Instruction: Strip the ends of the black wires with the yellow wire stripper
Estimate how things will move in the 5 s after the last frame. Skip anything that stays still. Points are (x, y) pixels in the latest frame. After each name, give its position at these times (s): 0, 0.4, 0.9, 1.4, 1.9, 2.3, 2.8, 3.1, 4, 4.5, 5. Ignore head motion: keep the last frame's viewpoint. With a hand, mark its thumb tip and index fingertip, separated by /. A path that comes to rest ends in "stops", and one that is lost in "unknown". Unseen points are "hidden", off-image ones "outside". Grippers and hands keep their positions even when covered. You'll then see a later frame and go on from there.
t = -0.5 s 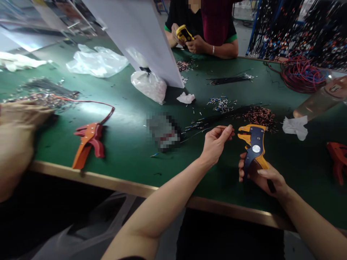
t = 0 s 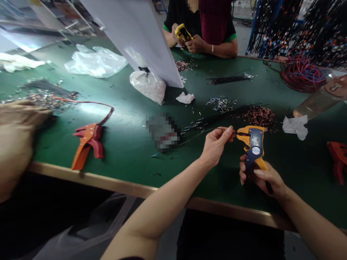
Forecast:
yellow and navy wire stripper: (256, 150) (257, 152) (259, 149) (268, 142) (257, 150) (256, 152) (258, 153) (259, 152) (275, 143) (275, 140) (260, 147)
left hand: (236, 127)/(233, 133) (237, 127)/(234, 135) (236, 127)/(233, 134) (239, 130)/(235, 136) (234, 126)/(231, 132) (236, 128)/(232, 134) (237, 129)/(234, 135) (237, 129)/(233, 136) (246, 139)/(242, 145) (247, 140)/(243, 145) (240, 135)/(236, 136)
right hand: (256, 172)/(242, 160) (253, 171)/(244, 164) (254, 168)/(248, 163) (265, 163)/(252, 150) (261, 174)/(243, 158) (259, 177)/(242, 162) (255, 174)/(245, 167) (252, 172)/(247, 168) (263, 162)/(256, 146) (264, 158)/(257, 145) (251, 165)/(246, 152)

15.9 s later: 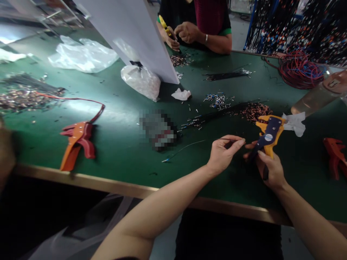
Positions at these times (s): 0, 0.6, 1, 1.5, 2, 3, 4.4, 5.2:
yellow and navy wire stripper: (268, 137) (264, 138) (268, 136) (259, 141) (257, 144) (257, 149) (272, 138) (263, 142)
thin black wire with blue tip: (201, 142) (202, 142) (196, 133) (191, 130) (192, 130) (194, 130) (202, 139) (200, 135)
left hand: (245, 141)/(243, 143) (248, 142)/(244, 143) (235, 128)/(230, 131) (226, 121)/(222, 126) (226, 121)/(223, 126) (228, 123)/(224, 127) (246, 139)/(242, 141) (242, 134)/(238, 141)
right hand: (257, 151)/(253, 145) (255, 155)/(249, 147) (258, 152)/(251, 142) (258, 160)/(244, 150) (258, 166)/(241, 154) (251, 167)/(244, 164) (256, 154)/(253, 145) (250, 159)/(246, 147)

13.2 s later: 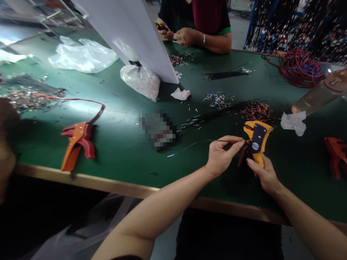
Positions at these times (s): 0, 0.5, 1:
yellow and navy wire stripper: (256, 146) (257, 145) (281, 133)
thin black wire with blue tip: (205, 141) (205, 140) (203, 134)
left hand: (245, 142)/(243, 142) (244, 143)/(244, 142) (241, 134)/(237, 134)
right hand: (246, 158)/(245, 157) (247, 156)/(248, 162) (268, 146)/(263, 140)

